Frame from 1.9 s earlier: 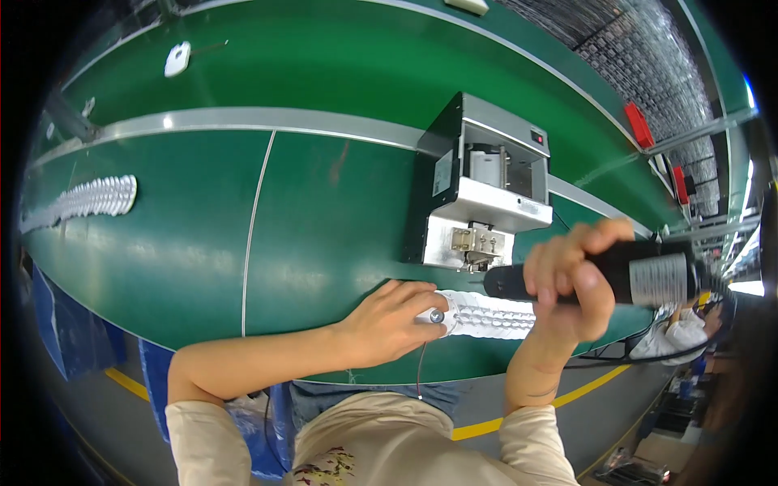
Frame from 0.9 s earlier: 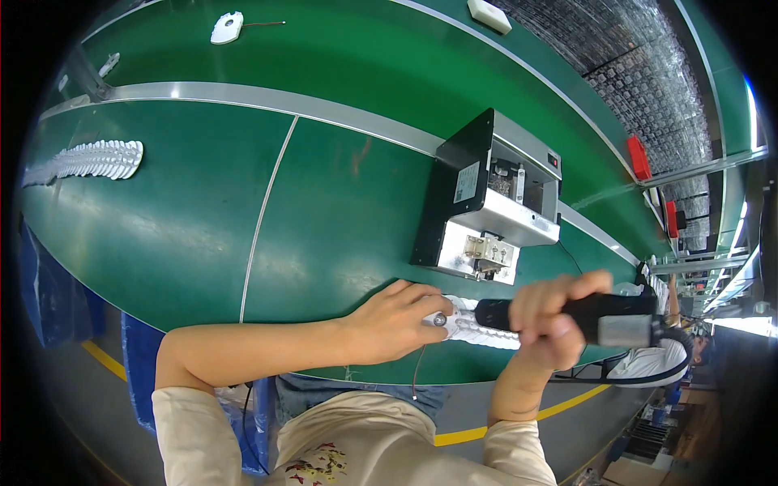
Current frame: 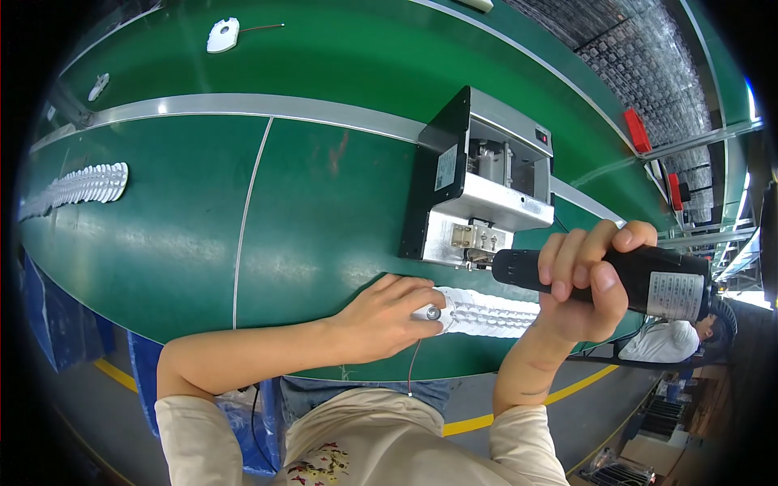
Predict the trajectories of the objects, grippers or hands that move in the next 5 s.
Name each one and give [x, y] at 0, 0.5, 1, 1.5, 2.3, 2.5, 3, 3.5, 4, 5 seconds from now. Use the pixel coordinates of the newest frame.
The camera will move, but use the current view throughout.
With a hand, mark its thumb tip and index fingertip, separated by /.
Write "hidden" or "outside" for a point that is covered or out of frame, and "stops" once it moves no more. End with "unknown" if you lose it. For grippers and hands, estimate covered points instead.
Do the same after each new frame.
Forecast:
black electric screwdriver: [603, 276] [606, 284] [602, 258] [603, 247] [678, 284] [633, 268] [603, 259] [647, 201] [609, 252] [551, 349]
right hand: [604, 274]/[627, 233] [604, 279]/[625, 242] [569, 251]/[593, 223] [573, 237]/[591, 210] [709, 286]/[725, 246] [630, 255]/[648, 221] [575, 251]/[599, 219] [666, 173]/[666, 155] [591, 234]/[611, 202] [508, 348]/[542, 324]

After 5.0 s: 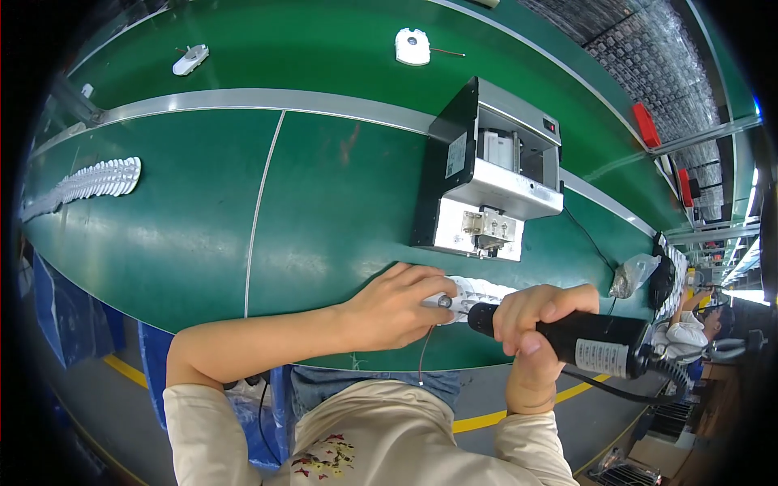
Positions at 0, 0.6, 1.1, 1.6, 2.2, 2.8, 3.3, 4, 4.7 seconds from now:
black electric screwdriver: [562, 335] [626, 328] [625, 309] [622, 312] [626, 301] [628, 305] [629, 258] [576, 295] [573, 291]
white plastic housing with wire: [439, 301] [399, 298] [491, 58] stops
white plastic housing with wire: [412, 46] [412, 46] [412, 46] [489, 16] [443, 304] [449, 300] [439, 298] stops
left hand: [430, 326]/[445, 317] [371, 316]/[401, 293] [435, 61]/[435, 45] [456, 53]/[449, 5] [414, 324]/[442, 320] [425, 321]/[451, 316] [430, 322]/[436, 317] stops
right hand: [518, 335]/[552, 310] [630, 359]/[655, 314] [608, 311]/[632, 279] [604, 309]/[624, 281] [608, 295]/[628, 261] [609, 301]/[629, 264] [617, 243]/[639, 201] [551, 296]/[574, 264] [541, 293]/[569, 250]

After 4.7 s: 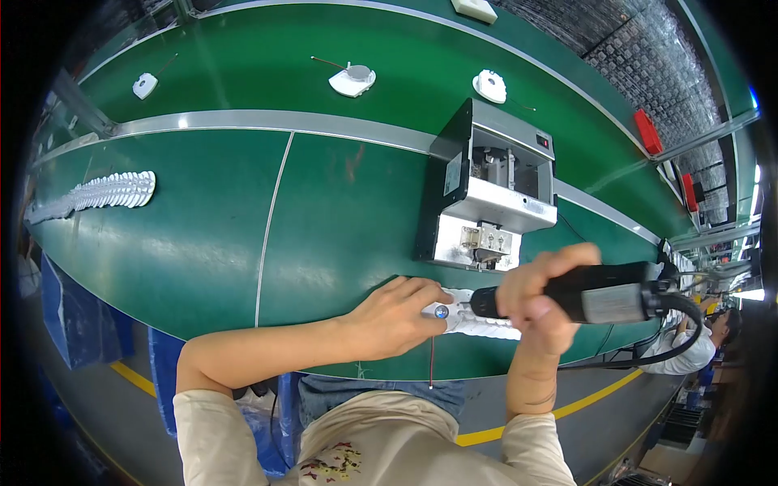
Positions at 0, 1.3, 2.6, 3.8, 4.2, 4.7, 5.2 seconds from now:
black electric screwdriver: [565, 296] [546, 358] [604, 330] [608, 326] [615, 327] [616, 259] [583, 298]
white plastic housing with wire: [438, 311] [440, 313] [472, 88] stops
white plastic housing with wire: [353, 80] [353, 80] [457, 72] [466, 317] [469, 317] [449, 317] [439, 315]
left hand: [430, 335]/[435, 329] [426, 341]/[439, 331] [451, 90]/[449, 68] [437, 339]/[451, 331] [439, 342]/[457, 332] [435, 337]/[442, 331] [431, 337]/[443, 330]
right hand: [533, 300]/[560, 258] [497, 358]/[531, 337] [584, 343]/[611, 307] [579, 344]/[601, 303] [592, 340]/[610, 303] [600, 247]/[625, 203] [559, 301]/[588, 264]

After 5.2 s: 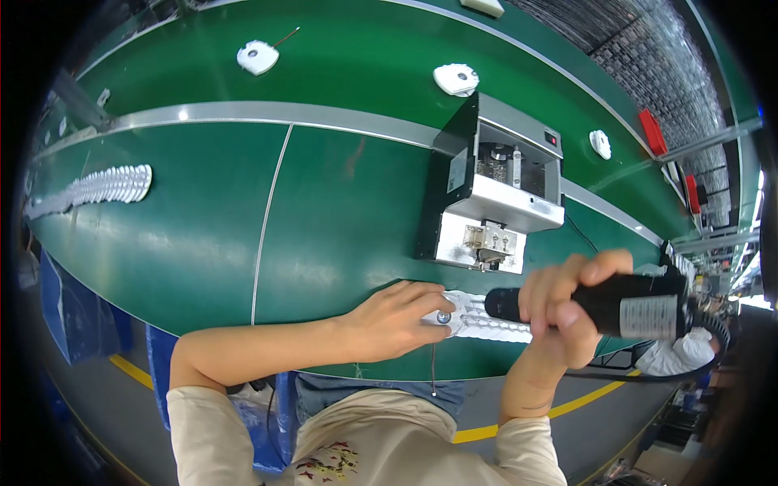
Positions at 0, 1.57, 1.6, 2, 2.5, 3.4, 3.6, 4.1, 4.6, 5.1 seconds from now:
black electric screwdriver: [588, 305] [576, 330] [573, 330] [553, 362] [608, 359] [598, 335] [598, 338] [610, 327] stops
white plastic housing with wire: [440, 316] [439, 315] [438, 316] [438, 317] [424, 331] [424, 52] stops
white plastic housing with wire: [258, 57] [258, 57] [258, 57] [258, 57] [258, 57] [377, 69] [384, 105] [422, 324] [470, 311] [473, 312]
left hand: [432, 337]/[444, 330] [431, 337]/[446, 331] [431, 337]/[445, 331] [429, 345]/[447, 336] [394, 360]/[419, 343] [390, 84]/[379, 61] [368, 85]/[365, 52] [368, 338]/[391, 326] [431, 331]/[452, 326] [442, 333]/[454, 331]
right hand: [564, 308]/[594, 270] [561, 330]/[593, 291] [553, 338]/[587, 301] [507, 367]/[546, 343] [596, 384]/[638, 342] [567, 344]/[600, 312] [564, 346]/[597, 312] [579, 333]/[608, 297] stops

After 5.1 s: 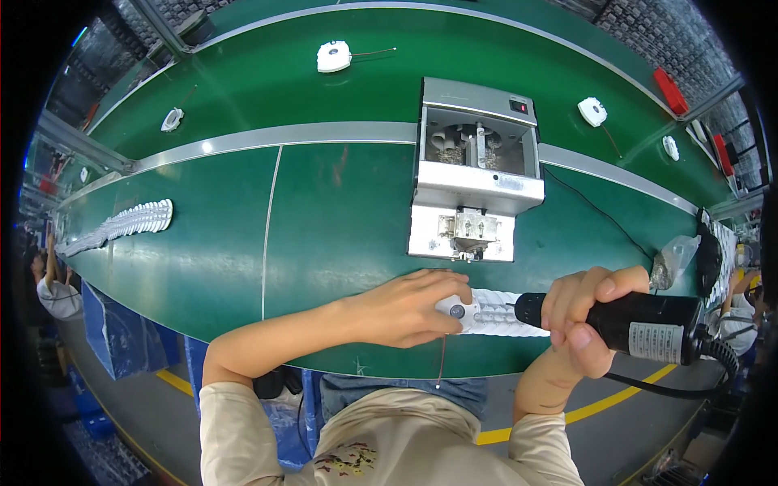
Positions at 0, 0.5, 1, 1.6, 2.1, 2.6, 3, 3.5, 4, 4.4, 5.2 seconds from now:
black electric screwdriver: [610, 321] [613, 301] [581, 225] [545, 314] [525, 325] [592, 270] [563, 206] [532, 342] [513, 377] [508, 383] [621, 330]
white plastic housing with wire: [453, 309] [428, 313] [427, 313] [429, 314] [431, 314] [432, 312] [433, 311] [438, 313] [446, 314] [450, 315] [319, 238]
left hand: [444, 332]/[455, 329] [426, 338]/[434, 332] [428, 337]/[436, 331] [430, 338]/[435, 332] [428, 338]/[434, 332] [423, 339]/[433, 330] [423, 339]/[436, 330] [429, 340]/[437, 332] [432, 341]/[440, 329] [434, 340]/[449, 327] [332, 286]/[314, 266]
right hand: [567, 334]/[608, 289] [601, 309]/[645, 233] [545, 206]/[576, 147] [498, 316]/[543, 270] [462, 324]/[499, 291] [589, 264]/[629, 192] [516, 200]/[542, 149] [501, 349]/[539, 308] [459, 366]/[493, 349] [454, 373]/[486, 359] [599, 338]/[644, 294]

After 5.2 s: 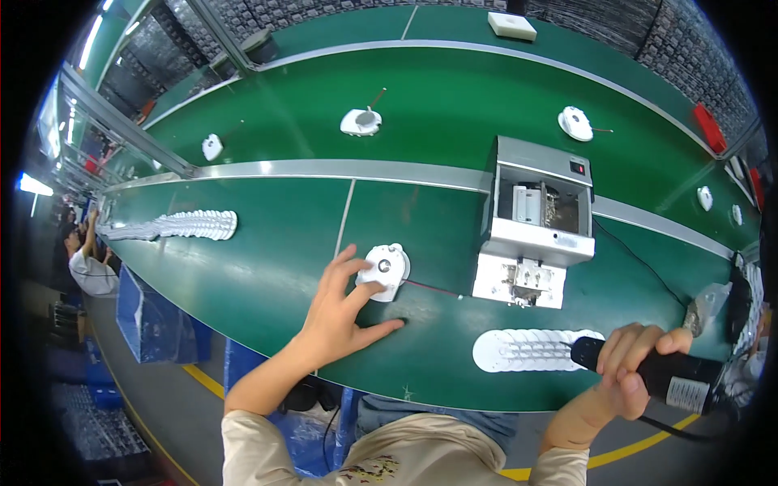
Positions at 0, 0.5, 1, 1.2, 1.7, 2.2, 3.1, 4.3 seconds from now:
black electric screwdriver: [644, 371] [645, 372] [645, 375] [642, 368] [640, 370] [633, 364] [613, 362] [632, 367]
white plastic housing with wire: [384, 270] [442, 166] [466, 159] [524, 130] stops
white plastic housing with wire: [361, 122] [361, 122] [422, 163] [434, 153] [315, 242] [373, 206] [423, 212] [423, 212]
white plastic housing with wire: [212, 147] [212, 147] [212, 147] [212, 147] [212, 147] [212, 147] [266, 129] [366, 179]
left hand: [391, 315]/[378, 295] [387, 158]/[394, 123] [417, 174]/[428, 159] [447, 161]/[449, 129] [321, 198]/[322, 218] [383, 227]/[368, 201] [282, 132]/[261, 120] [379, 195]/[385, 157]
right hand: [625, 377]/[666, 340] [609, 384]/[649, 350] [609, 384]/[640, 354] [612, 373]/[642, 337] [606, 373]/[637, 336] [602, 369]/[630, 330] [617, 381]/[652, 341] [599, 372]/[631, 337]

